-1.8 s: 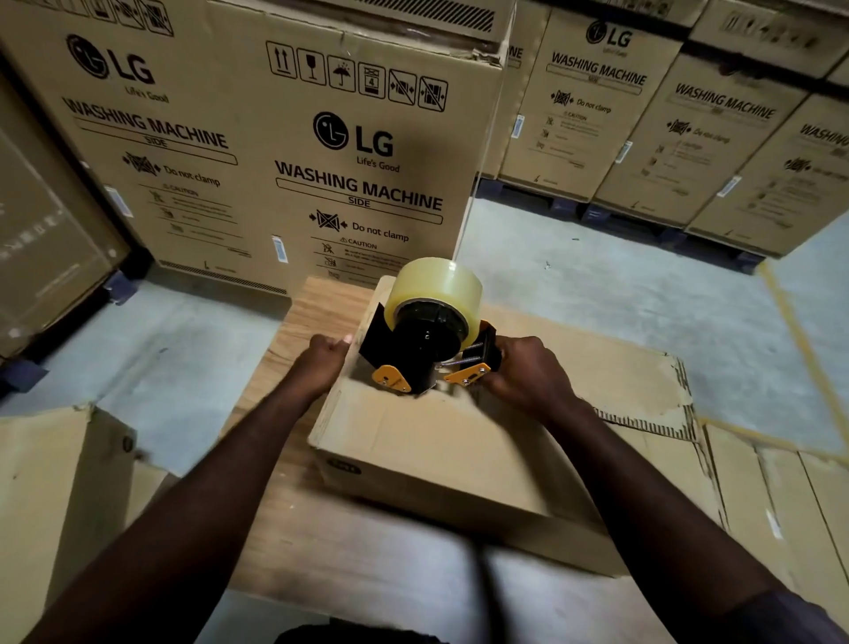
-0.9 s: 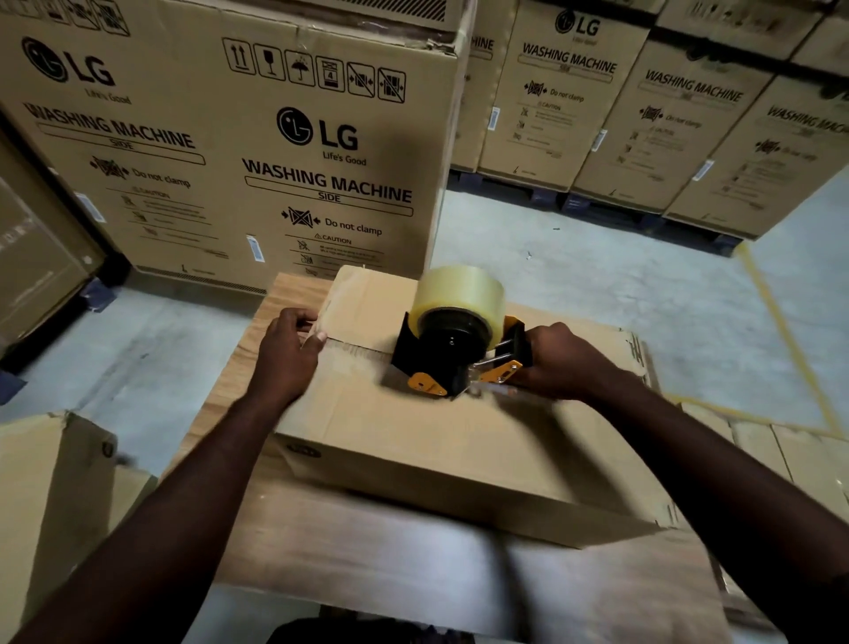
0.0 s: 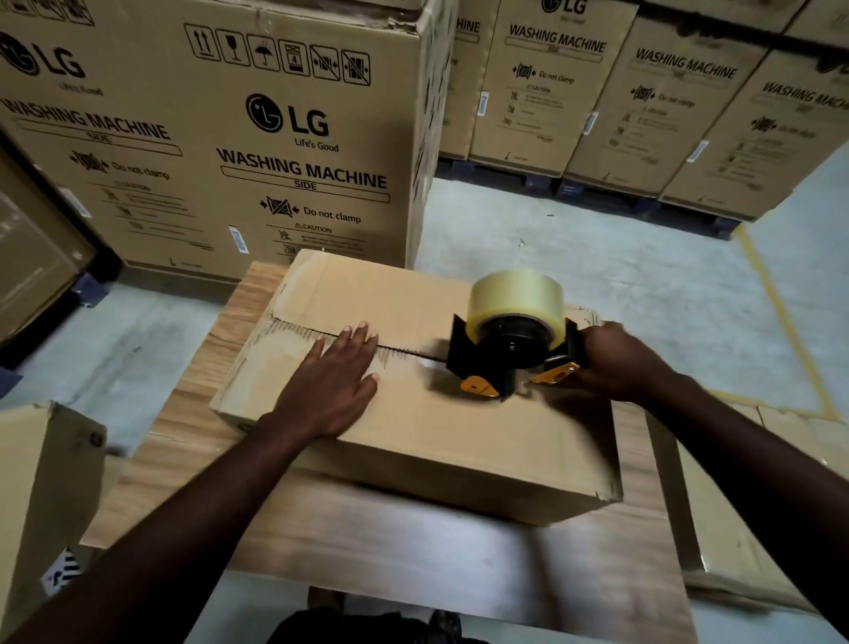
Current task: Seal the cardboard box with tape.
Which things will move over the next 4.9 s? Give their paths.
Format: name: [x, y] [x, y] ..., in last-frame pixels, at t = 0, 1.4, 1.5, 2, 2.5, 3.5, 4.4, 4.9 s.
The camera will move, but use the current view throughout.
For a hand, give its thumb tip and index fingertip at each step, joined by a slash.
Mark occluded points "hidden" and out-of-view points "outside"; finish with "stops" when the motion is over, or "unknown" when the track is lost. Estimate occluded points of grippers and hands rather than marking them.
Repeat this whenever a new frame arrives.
orange and black tape dispenser: [513, 339] [643, 368] [646, 369] [684, 383] [670, 397] [649, 474] stops
left hand: [372, 374]/[374, 332] [592, 427]/[564, 410] [599, 430]/[577, 405] [594, 429]/[584, 380] [593, 428]/[582, 381] [592, 428]/[581, 380] [581, 422]/[579, 390] [569, 417]/[548, 365]
right hand: [549, 374]/[565, 368] [667, 409]/[701, 424] [668, 409]/[696, 425] [706, 427]/[741, 444] [702, 436]/[726, 446] [606, 485]/[605, 496] [610, 385]/[598, 388] [586, 385]/[586, 363]

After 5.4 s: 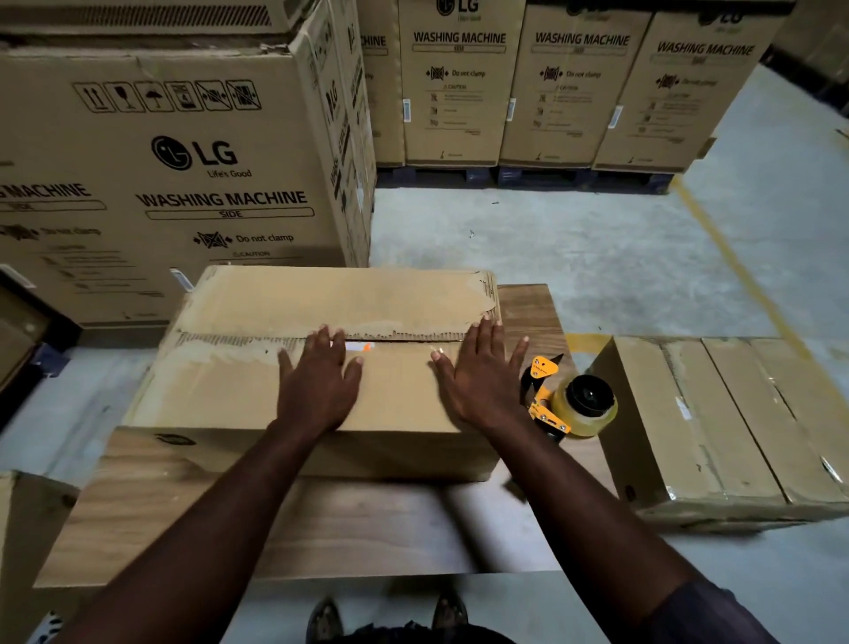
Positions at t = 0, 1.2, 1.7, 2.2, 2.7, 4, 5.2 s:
brown cardboard box with orange and white label: [321, 361] [321, 361] [321, 362] [316, 359] [324, 358] [236, 330] [327, 319]
left hand: [354, 357]/[336, 328] [248, 358]/[260, 336] [205, 351]/[176, 309] [190, 353]/[191, 336] [190, 330]/[203, 328] [107, 326]/[85, 323] [246, 392]/[201, 391]
right hand: [438, 349]/[477, 323] [331, 358]/[378, 328] [274, 356]/[317, 324] [219, 358]/[261, 322] [177, 366]/[222, 330] [155, 363]/[216, 317] [300, 424]/[310, 358]

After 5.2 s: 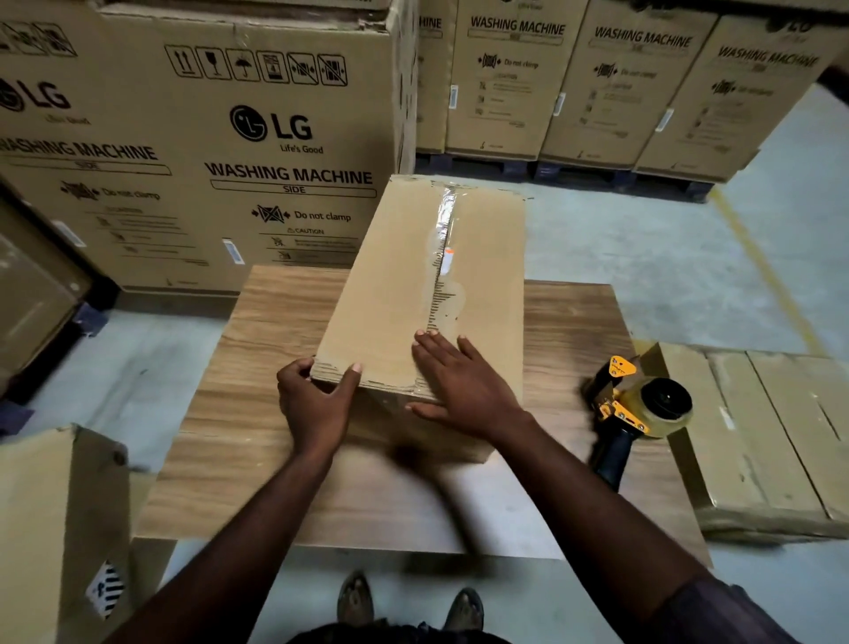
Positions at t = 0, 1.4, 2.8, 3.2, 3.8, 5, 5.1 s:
orange and black tape dispenser: [633, 412] [641, 413] [516, 335] [474, 362] [429, 370] stops
left hand: [354, 367]/[310, 363] [447, 422]/[420, 361] [413, 367]/[447, 386] [387, 442]/[405, 430] [360, 403]/[370, 408] [325, 368]/[326, 379] [340, 379]/[346, 383]
right hand: [409, 403]/[416, 339] [599, 433]/[598, 446] [497, 402]/[510, 386] [479, 413]/[497, 399] [471, 405]/[504, 411] [469, 399]/[494, 392] [468, 399]/[497, 392]

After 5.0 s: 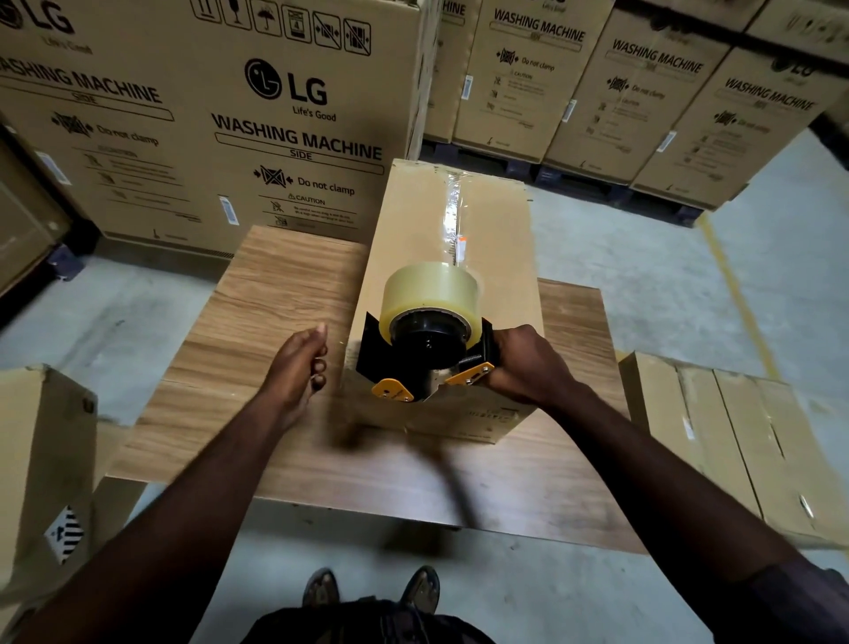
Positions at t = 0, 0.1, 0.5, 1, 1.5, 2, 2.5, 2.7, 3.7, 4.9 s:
orange and black tape dispenser: [424, 335] [426, 335] [426, 335] [471, 350] [520, 357] [611, 378] [597, 370] [610, 377] [559, 434] [591, 431]
left hand: [325, 329]/[325, 339] [338, 341]/[343, 346] [340, 341]/[338, 336] [358, 351]/[358, 336] [447, 425]/[450, 398] [456, 408]/[458, 371] [514, 423]/[525, 379] [519, 422]/[529, 380] [525, 422]/[531, 380] [530, 422]/[530, 378]
right hand: [463, 372]/[489, 366] [463, 371]/[491, 367] [467, 372]/[493, 369] [508, 383]/[524, 386] [546, 390]/[544, 391] [628, 403]/[619, 391] [610, 406]/[613, 407] [623, 408]/[630, 407] [598, 461]/[619, 467] [517, 410]/[536, 383]

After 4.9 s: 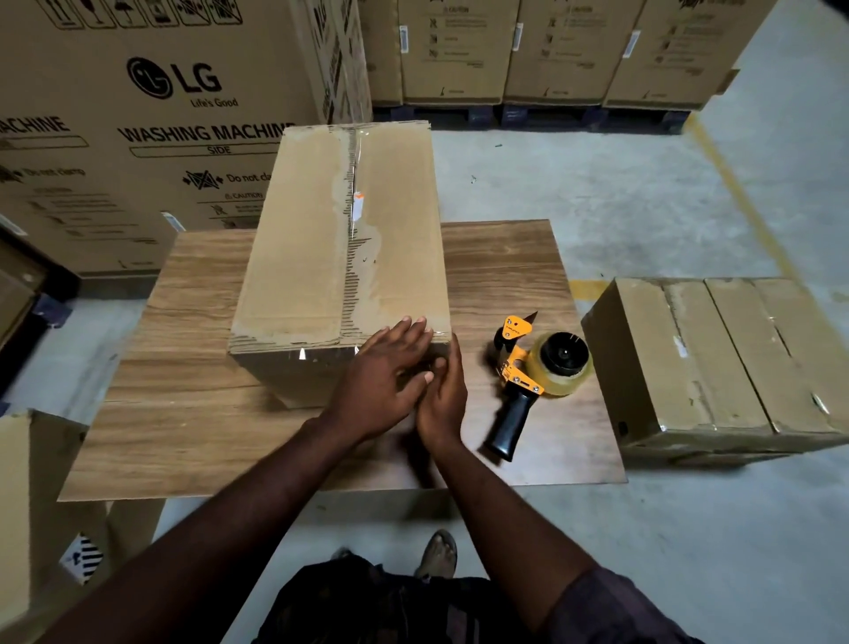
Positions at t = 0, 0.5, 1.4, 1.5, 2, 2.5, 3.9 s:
left hand: [427, 371]/[429, 326] [430, 342]/[431, 330] [365, 358]/[370, 331] [365, 364]/[371, 332] [346, 353]/[344, 333] [314, 356]/[314, 336] [242, 369]/[224, 344]
right hand: [436, 362]/[451, 330] [460, 340]/[460, 319] [427, 353]/[425, 338] [421, 360]/[421, 338] [369, 351]/[377, 343] [333, 351]/[344, 338] [271, 358]/[275, 344]

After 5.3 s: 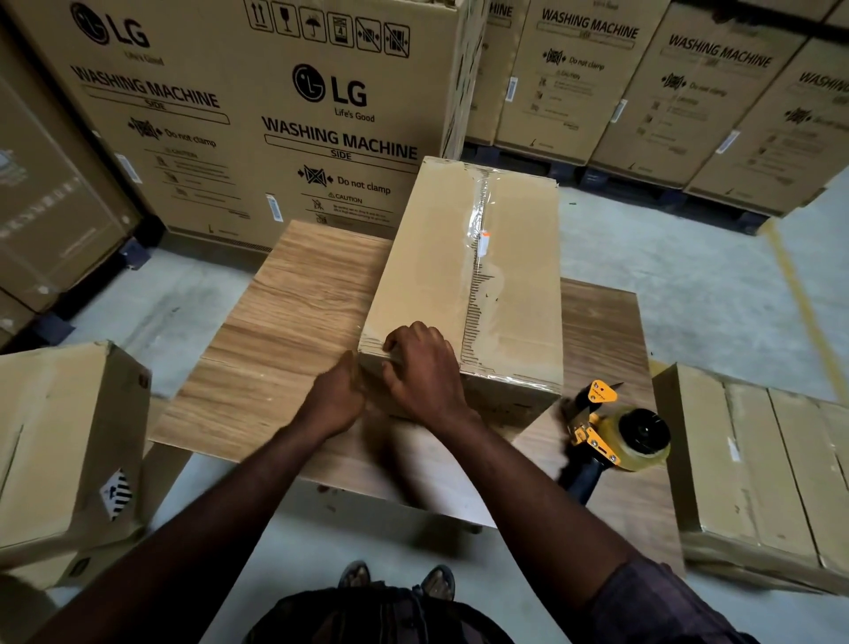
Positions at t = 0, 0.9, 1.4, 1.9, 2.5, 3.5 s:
brown cardboard box with orange and white label: [470, 288] [470, 288] [472, 288] [425, 306] [412, 313] [423, 291]
left hand: [360, 387]/[356, 355] [431, 402]/[451, 354] [384, 331]/[371, 322] [424, 414]/[404, 401] [425, 368]/[414, 331] [330, 349]/[303, 314]
right hand: [389, 367]/[393, 349] [457, 402]/[468, 358] [520, 366]/[556, 364] [543, 323]/[575, 320] [483, 447]/[495, 374] [489, 314]/[533, 298]

